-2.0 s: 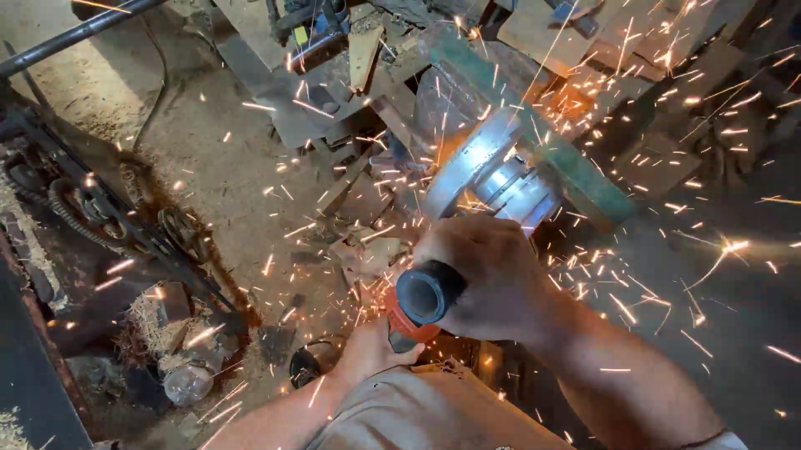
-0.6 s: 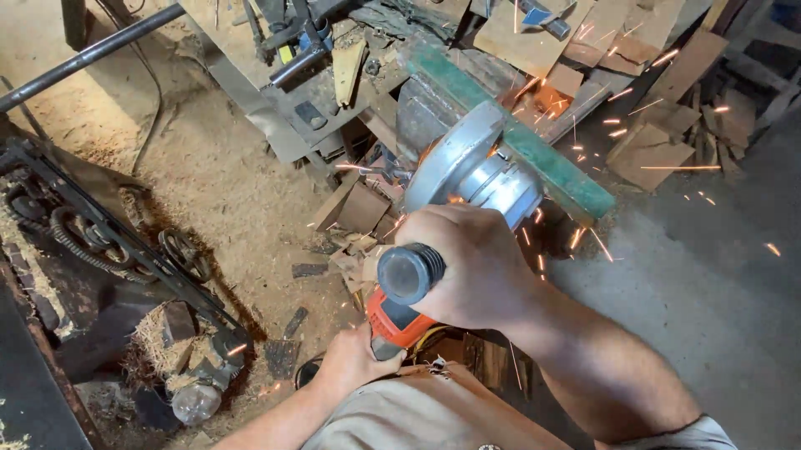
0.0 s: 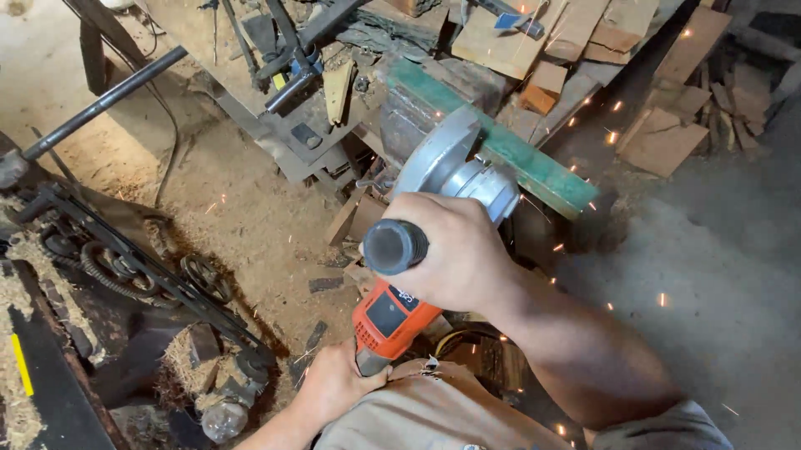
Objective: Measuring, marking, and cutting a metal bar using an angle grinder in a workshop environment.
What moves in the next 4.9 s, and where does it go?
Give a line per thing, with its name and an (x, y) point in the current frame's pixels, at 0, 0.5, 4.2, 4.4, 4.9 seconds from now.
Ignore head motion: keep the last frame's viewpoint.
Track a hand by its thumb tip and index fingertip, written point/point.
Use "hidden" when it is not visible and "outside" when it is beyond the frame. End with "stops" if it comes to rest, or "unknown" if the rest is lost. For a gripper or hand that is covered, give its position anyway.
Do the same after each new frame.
orange angle grinder: (419, 265) (389, 293) outside outside outside
left hand: (388, 371)/(364, 366) (361, 393)/(346, 374) outside outside outside
right hand: (382, 250)/(393, 236) (346, 288)/(372, 273) outside outside unknown

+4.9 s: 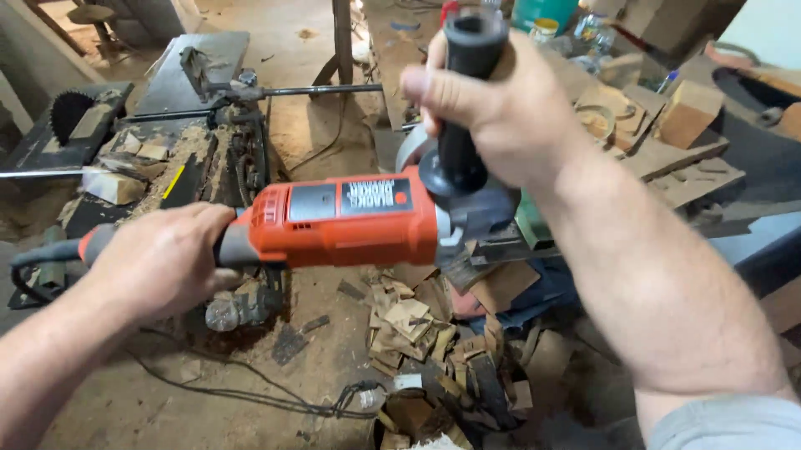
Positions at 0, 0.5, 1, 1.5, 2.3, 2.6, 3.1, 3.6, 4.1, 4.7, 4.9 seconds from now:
orange angle grinder: (369, 221) (447, 174) (447, 193) (469, 178) (465, 171) (460, 170) (462, 169) (466, 168) (466, 168) (469, 165) (473, 163)
left hand: (233, 286)/(227, 240) (289, 231)/(294, 199) (308, 242)/(313, 202) (335, 210)/(344, 183) (332, 197)/(344, 166) (325, 196)/(338, 160) (329, 187)/(336, 161) (337, 185)/(345, 160) (335, 186)/(342, 159) (336, 181)/(345, 150) (342, 178)/(354, 145)
right hand: (406, 87)/(430, 92) (538, 24)/(555, 40) (562, 73)/(569, 67) (581, 70)/(592, 71) (581, 70)/(585, 72) (579, 70)/(585, 71) (583, 67)/(589, 64) (579, 68)/(587, 69) (580, 70)/(587, 72) (590, 68)/(594, 64) (594, 65)/(599, 63)

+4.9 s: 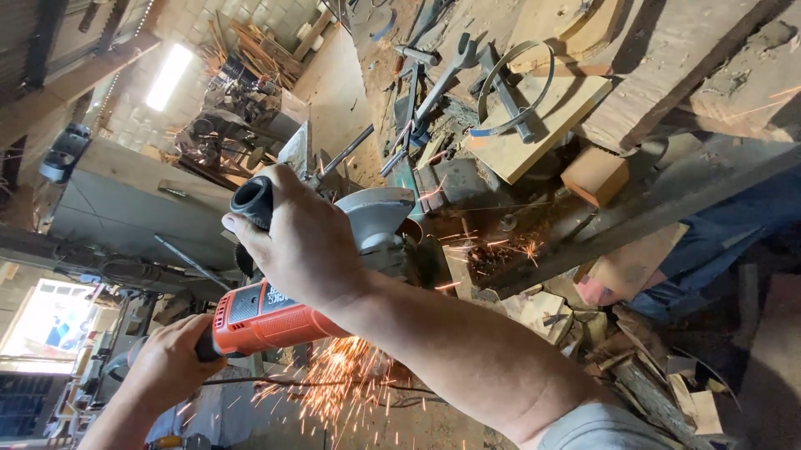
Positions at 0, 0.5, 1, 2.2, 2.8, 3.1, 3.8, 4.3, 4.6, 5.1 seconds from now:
orange angle grinder: (288, 307) (293, 304) (298, 301) (262, 357) (278, 338) (278, 340) (285, 332) (285, 330) (286, 329) (290, 316)
left hand: (218, 361)/(226, 321) (216, 359)/(224, 329) (218, 353)/(225, 329) (217, 411)/(207, 373) (214, 403)/(210, 360) (216, 407)/(211, 373) (221, 401)/(219, 366) (223, 401)/(219, 362) (219, 401)/(217, 365) (217, 387)/(214, 362)
right hand: (229, 223)/(258, 193) (237, 212)/(267, 182) (245, 209)/(274, 181) (180, 334)/(192, 301) (223, 287)/(231, 249) (226, 288)/(237, 253) (237, 271)/(251, 239) (237, 263)/(255, 234) (238, 252)/(258, 226) (238, 230)/(261, 201)

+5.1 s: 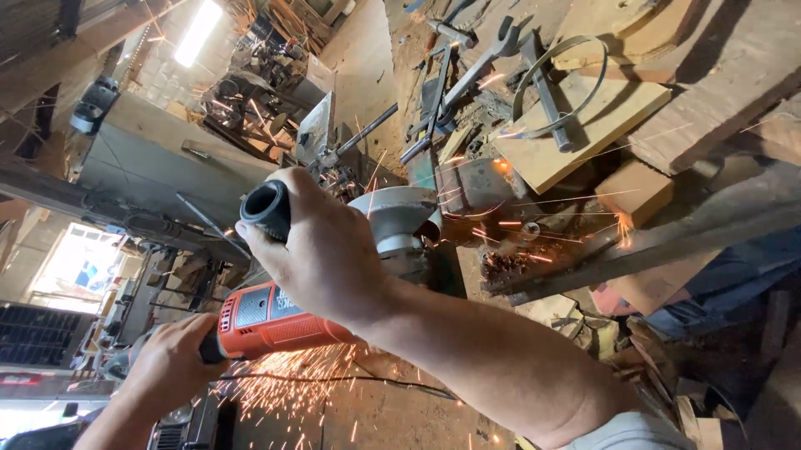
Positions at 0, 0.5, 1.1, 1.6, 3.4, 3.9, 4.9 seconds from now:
orange angle grinder: (295, 311) (302, 310) (312, 316) (393, 371) outside (280, 430) (289, 314)
left hand: (221, 366)/(220, 342) (218, 365)/(219, 339) (232, 376)/(227, 338) outside/(261, 439) outside outside (256, 360)/(254, 363)
right hand: (244, 233)/(270, 204) (258, 225)/(285, 200) (225, 266)/(258, 237) unknown

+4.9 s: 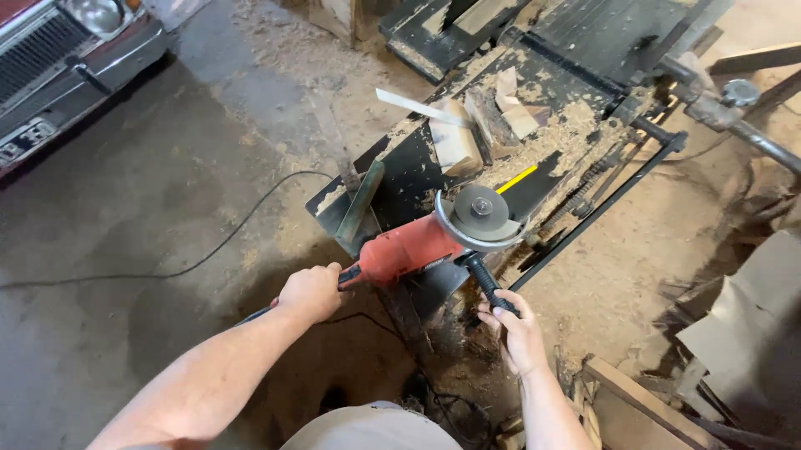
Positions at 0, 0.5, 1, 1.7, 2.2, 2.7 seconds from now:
left hand: (345, 294)/(333, 283) (339, 286)/(342, 251) (296, 389)/(315, 371) outside outside (471, 345)/(473, 332)
right hand: (495, 310)/(496, 295) (487, 403)/(498, 402) outside outside outside outside

